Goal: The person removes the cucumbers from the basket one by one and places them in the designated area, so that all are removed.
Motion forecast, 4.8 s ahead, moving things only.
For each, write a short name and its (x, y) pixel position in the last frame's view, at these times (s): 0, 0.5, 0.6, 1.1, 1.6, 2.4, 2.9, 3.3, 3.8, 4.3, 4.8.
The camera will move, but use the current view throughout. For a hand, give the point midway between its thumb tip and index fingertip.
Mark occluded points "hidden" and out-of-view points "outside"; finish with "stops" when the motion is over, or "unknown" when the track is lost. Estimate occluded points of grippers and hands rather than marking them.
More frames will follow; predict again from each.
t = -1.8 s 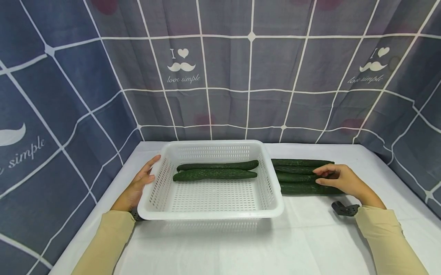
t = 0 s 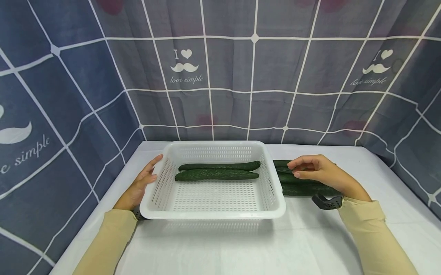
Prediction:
right hand: (291, 173) (280, 169) (277, 168) (264, 162) (252, 155) (232, 159) (223, 159) (218, 163) (215, 167) (222, 171) (223, 176)

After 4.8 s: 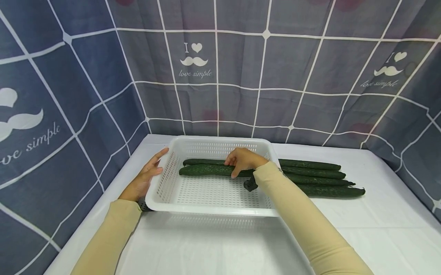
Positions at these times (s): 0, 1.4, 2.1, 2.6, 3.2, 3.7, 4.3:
thick bumpy green cucumber: (221, 170) (221, 165) (225, 161) (227, 160) (237, 154) (255, 164) (279, 172)
right hand: (227, 173) (225, 167) (231, 160) (239, 159) (257, 158) (276, 167) (298, 176)

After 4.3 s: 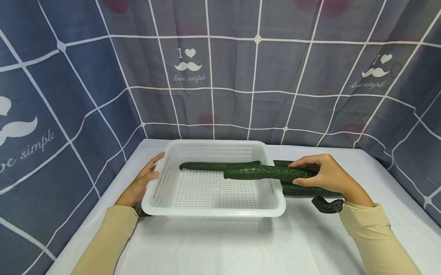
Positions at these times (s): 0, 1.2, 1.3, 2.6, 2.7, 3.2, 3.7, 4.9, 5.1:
thick bumpy green cucumber: (273, 173) (302, 180) (307, 181) (327, 196) (326, 197) (318, 198) (315, 197) (318, 204) (318, 204)
right hand: (291, 176) (320, 185) (324, 187) (341, 202) (340, 202) (332, 203) (329, 203) (327, 190) (325, 188)

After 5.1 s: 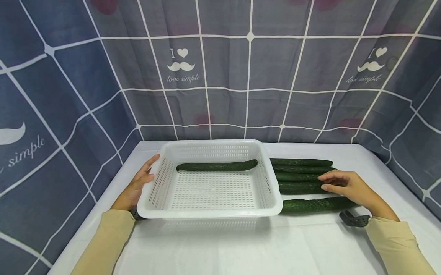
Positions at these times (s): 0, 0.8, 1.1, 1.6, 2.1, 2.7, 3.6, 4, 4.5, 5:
right hand: (323, 186) (307, 179) (299, 174) (285, 168) (273, 157) (254, 150) (228, 148) (220, 149) (216, 152) (218, 160)

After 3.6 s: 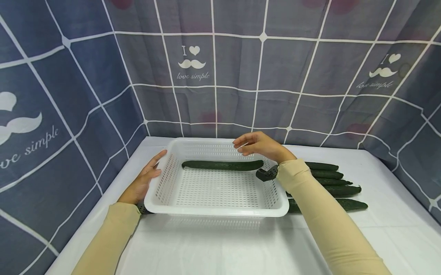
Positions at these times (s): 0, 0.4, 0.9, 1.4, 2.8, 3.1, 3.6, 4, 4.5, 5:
slender dark green cucumber: (223, 166) (223, 166) (223, 166) (223, 166) (221, 170) (221, 166) (221, 157) (221, 151) (223, 146) (227, 145)
right hand: (235, 148) (227, 148) (223, 151) (224, 159) (225, 173) (224, 169) (222, 159) (222, 152) (227, 146) (234, 144)

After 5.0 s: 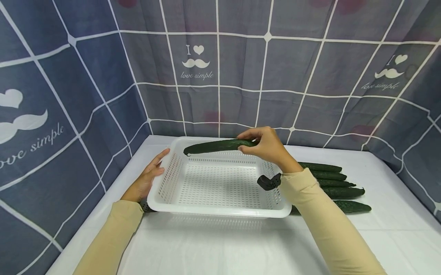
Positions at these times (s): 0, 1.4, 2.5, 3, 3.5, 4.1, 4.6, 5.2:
slender dark green cucumber: (231, 144) (265, 159) (296, 181) (314, 191) (329, 199) (342, 211) (340, 216) (328, 217)
right hand: (238, 144) (286, 160) (316, 182) (335, 191) (352, 199) (368, 212) (363, 218) (346, 220)

